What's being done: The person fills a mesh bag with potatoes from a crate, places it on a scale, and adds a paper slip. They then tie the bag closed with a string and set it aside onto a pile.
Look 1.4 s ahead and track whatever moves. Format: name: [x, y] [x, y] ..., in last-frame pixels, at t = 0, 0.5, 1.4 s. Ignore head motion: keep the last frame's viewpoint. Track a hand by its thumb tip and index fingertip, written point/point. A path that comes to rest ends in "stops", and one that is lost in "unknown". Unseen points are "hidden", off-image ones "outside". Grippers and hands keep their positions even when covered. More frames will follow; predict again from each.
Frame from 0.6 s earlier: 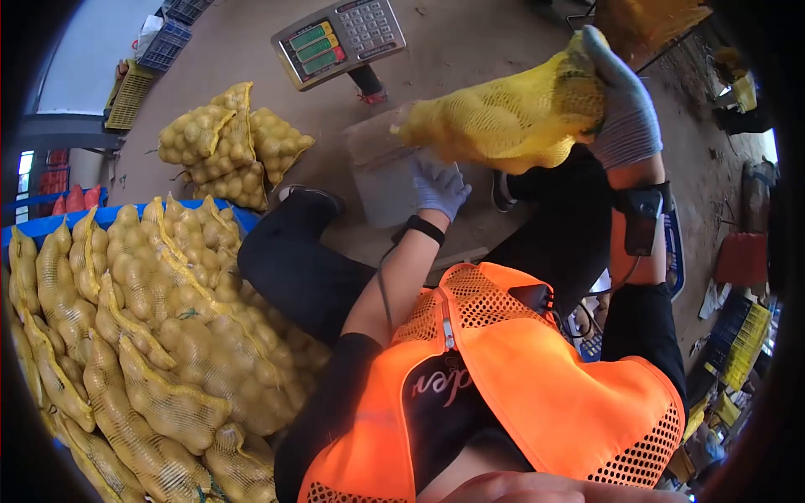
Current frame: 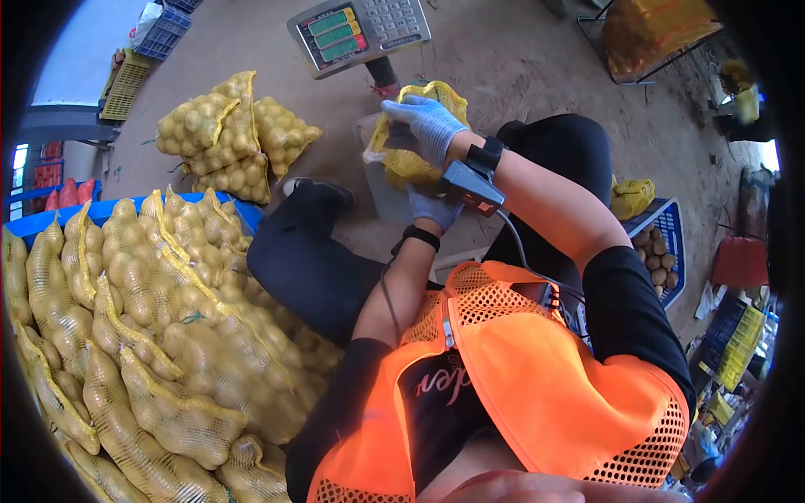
yellow mesh bag of potatoes: [415, 141] [419, 143] [438, 144]
left hand: [418, 183]/[449, 166] [378, 172]/[396, 172] [423, 156]/[412, 130]
right hand: [384, 104]/[386, 111] [441, 127]/[443, 110] [475, 187]/[484, 155]

